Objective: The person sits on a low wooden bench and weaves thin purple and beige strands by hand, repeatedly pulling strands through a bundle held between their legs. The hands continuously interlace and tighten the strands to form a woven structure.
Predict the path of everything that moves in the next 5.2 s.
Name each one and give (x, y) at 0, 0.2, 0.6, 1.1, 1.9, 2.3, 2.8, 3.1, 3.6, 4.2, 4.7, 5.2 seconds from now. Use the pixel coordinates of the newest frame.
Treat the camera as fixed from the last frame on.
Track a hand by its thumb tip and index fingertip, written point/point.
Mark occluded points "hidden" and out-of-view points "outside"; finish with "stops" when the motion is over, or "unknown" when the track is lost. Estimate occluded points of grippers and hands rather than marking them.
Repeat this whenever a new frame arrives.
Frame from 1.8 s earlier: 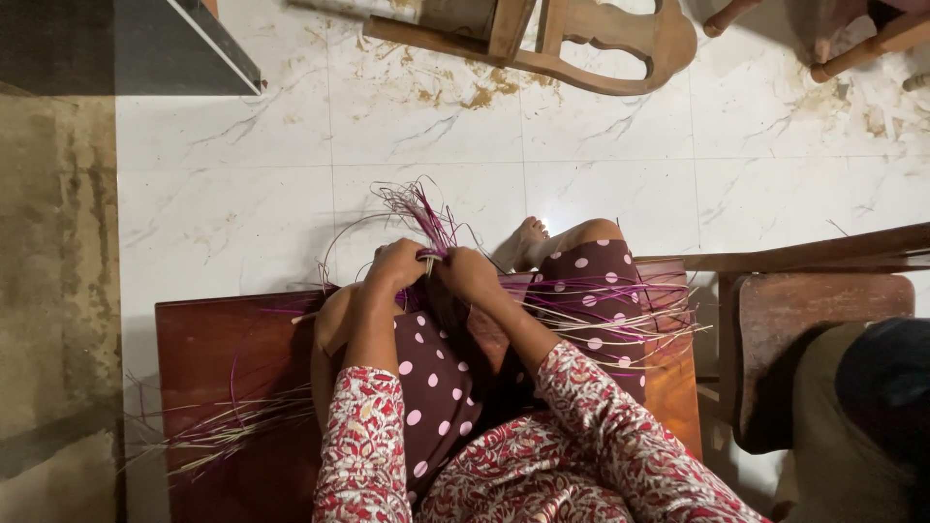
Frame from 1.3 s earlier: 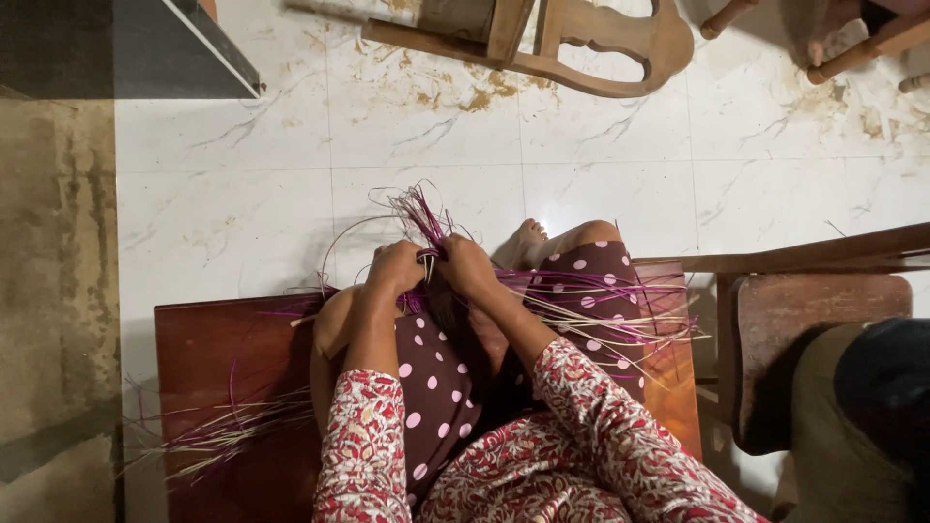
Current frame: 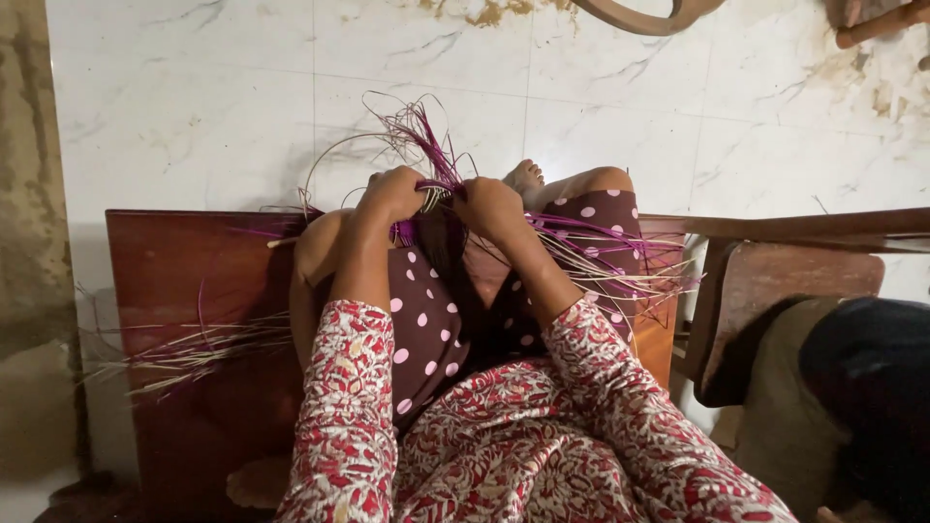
right hand: (449, 196)/(466, 205) (438, 201)/(448, 194) (441, 188)/(444, 196) (442, 208)/(446, 204) (441, 197)/(447, 189) (439, 205)/(446, 194) (442, 189)/(445, 198) (442, 191)/(450, 186) (448, 207)/(455, 200) (440, 208)/(452, 199) (434, 191)/(445, 196) (444, 212)/(452, 207)

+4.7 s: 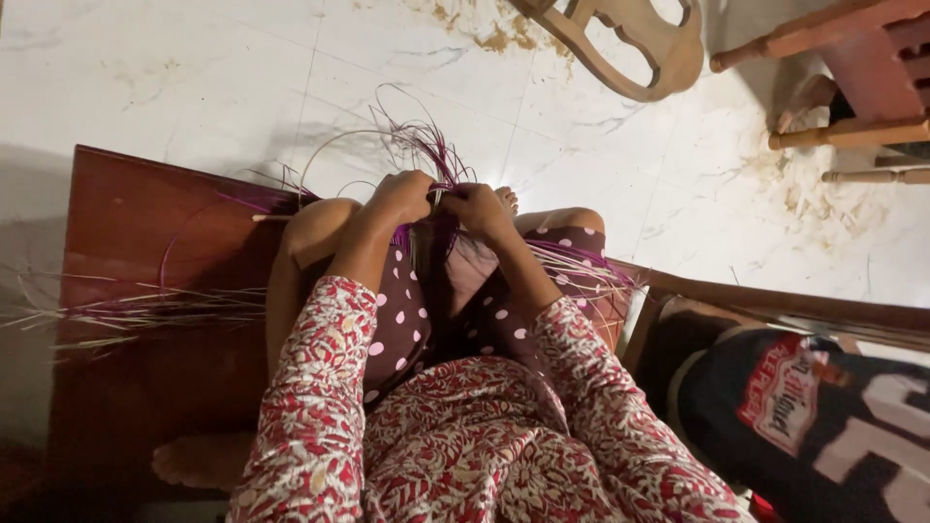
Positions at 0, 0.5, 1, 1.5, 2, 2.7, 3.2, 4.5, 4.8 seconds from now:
right hand: (437, 202)/(444, 208) (440, 222)/(447, 218) (439, 200)/(444, 194) (443, 223)/(455, 214) (451, 201)/(457, 191) (463, 203)/(462, 175) (453, 199)/(458, 194) (446, 211)/(454, 211) (459, 205)/(464, 206)

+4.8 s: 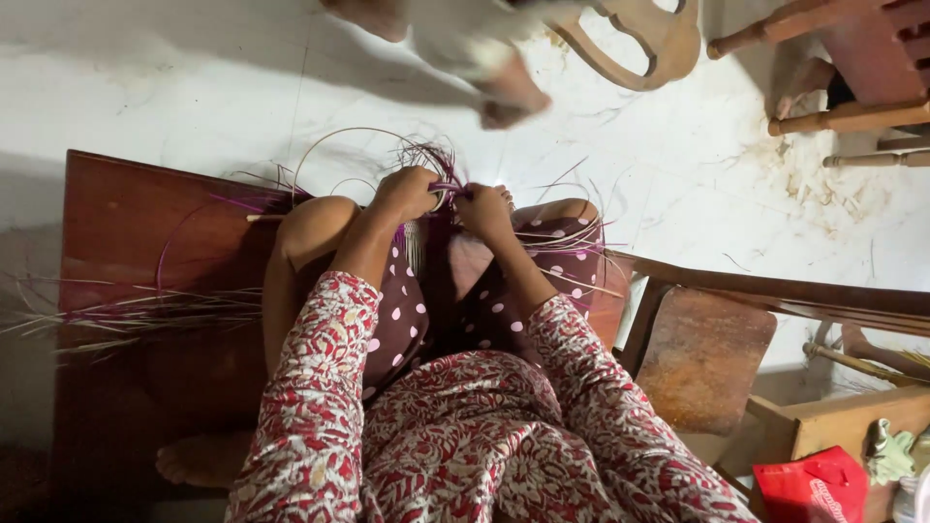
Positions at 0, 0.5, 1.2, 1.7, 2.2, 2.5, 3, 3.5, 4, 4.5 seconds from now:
purple and beige strand weaving on a hoop frame: (442, 208) (440, 217) (423, 207) (423, 218) (421, 216) (421, 221) (424, 235) stops
left hand: (433, 200)/(434, 200) (445, 198)/(438, 194) (439, 151)/(433, 151) (364, 76)/(364, 65) (295, 20)/outside (322, 11)/outside (454, 203)/(453, 208) (420, 200)/(423, 197) (375, 196)/(359, 195) (342, 209)/(307, 228)
right hand: (455, 199)/(460, 200) (464, 170)/(465, 159) (459, 207)/(456, 203) (484, 332)/(481, 290) (523, 349)/(526, 353) (557, 370)/(557, 366) (468, 223)/(465, 211) (452, 221)/(445, 211) (457, 228)/(451, 217) (461, 225)/(455, 215)

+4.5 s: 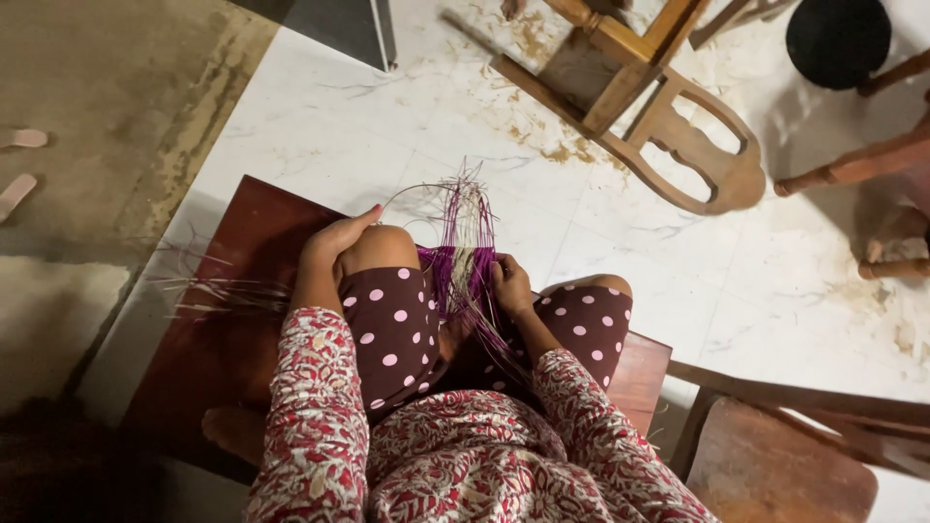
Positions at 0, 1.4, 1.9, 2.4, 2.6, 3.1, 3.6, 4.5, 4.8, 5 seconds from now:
purple and beige strand weaving on a hoop frame: (459, 269) (463, 267) (474, 270) (483, 281) stops
left hand: (391, 206)/(367, 231) (319, 281)/(333, 296) (357, 325)/(330, 294) (303, 334)/(296, 301) (391, 258)/(385, 245) (474, 256)/(462, 260) (483, 265)/(477, 267) stops
right hand: (491, 265)/(488, 259) (496, 262)/(493, 256) (507, 265)/(503, 261) (517, 269)/(514, 266) (516, 271)/(513, 265) (511, 277)/(512, 272) (511, 281)/(513, 276) (514, 279)/(512, 274) stops

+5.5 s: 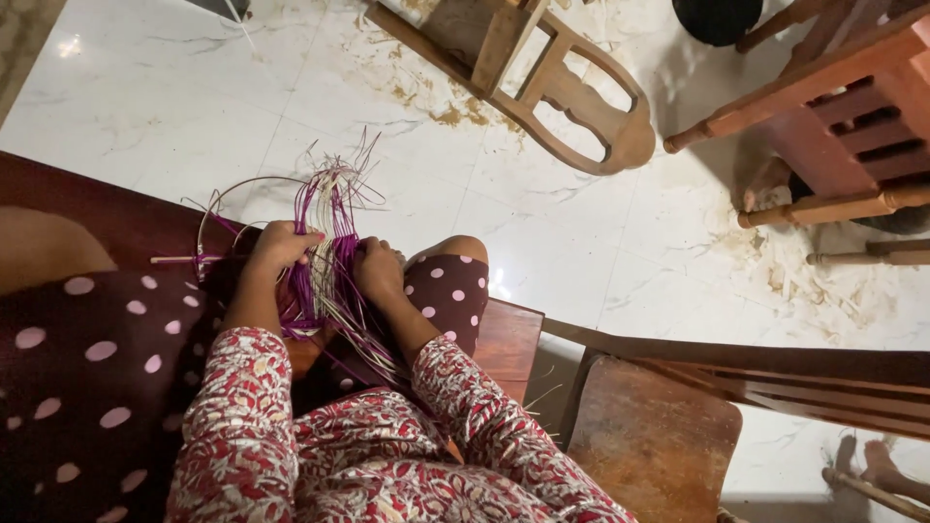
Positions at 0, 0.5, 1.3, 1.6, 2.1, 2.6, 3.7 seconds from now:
purple and beige strand weaving on a hoop frame: (323, 259) (321, 261) (302, 255) (294, 256) (295, 259) stops
left hand: (321, 239)/(312, 247) (319, 242)/(309, 247) (305, 229)/(301, 229) (266, 157)/(267, 158) (321, 280)/(326, 246) (338, 298)/(341, 271) (320, 289)/(317, 245)
right hand: (358, 251)/(359, 246) (356, 257)/(360, 250) (339, 254)/(348, 250) (338, 252)/(345, 247) (344, 261)/(349, 249) (260, 190)/(274, 199) (334, 262)/(339, 252)

